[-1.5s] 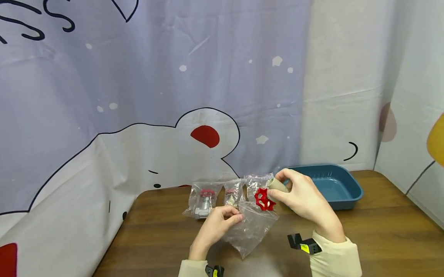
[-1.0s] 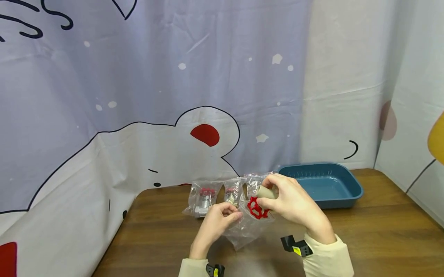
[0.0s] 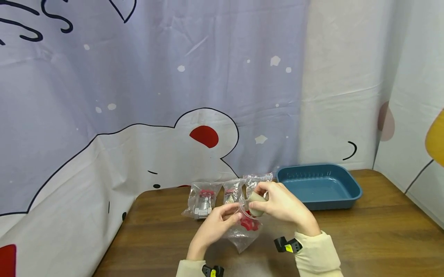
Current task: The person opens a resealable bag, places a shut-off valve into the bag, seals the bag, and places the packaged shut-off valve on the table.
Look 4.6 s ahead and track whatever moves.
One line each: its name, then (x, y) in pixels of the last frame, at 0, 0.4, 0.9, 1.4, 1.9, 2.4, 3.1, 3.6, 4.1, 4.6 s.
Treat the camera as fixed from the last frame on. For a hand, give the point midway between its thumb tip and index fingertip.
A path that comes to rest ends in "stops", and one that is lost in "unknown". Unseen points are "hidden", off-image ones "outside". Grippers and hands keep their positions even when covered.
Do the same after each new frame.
cream shut-off valve with red handwheel: (253, 213) (246, 215) (242, 222) (242, 230) (240, 225) (254, 226) (258, 235) stops
clear resealable plastic bag: (245, 227) (242, 225) (241, 224) (241, 224) (241, 220) (252, 221) (255, 229) stops
left hand: (241, 208) (243, 206) (243, 203) (240, 201) (235, 199) (239, 206) (238, 212) stops
right hand: (251, 202) (244, 204) (241, 203) (241, 199) (257, 206) (263, 205) (266, 211) (264, 209) (241, 212) (239, 213)

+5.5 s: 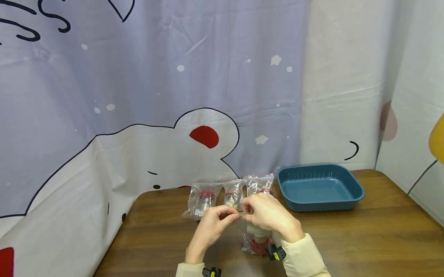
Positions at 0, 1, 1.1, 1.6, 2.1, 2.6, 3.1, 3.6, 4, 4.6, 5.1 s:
right hand: (245, 215) (249, 217) (249, 217) (251, 218) (253, 218) (257, 218) (258, 218) (263, 218) (263, 219) (266, 218) (272, 217)

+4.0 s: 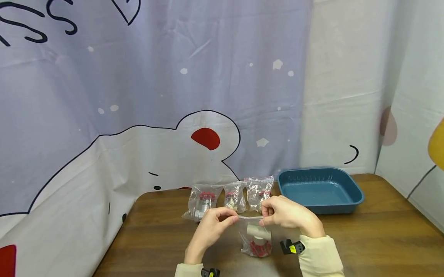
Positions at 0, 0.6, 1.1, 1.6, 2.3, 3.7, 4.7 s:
cream shut-off valve with red handwheel: (259, 241) (260, 241) (260, 240) (260, 239) (261, 239) (246, 236) hidden
clear resealable plastic bag: (255, 236) (256, 235) (256, 235) (256, 234) (257, 233) (242, 230) hidden
right hand: (263, 220) (266, 220) (272, 219) (275, 218) (275, 215) (246, 217) unknown

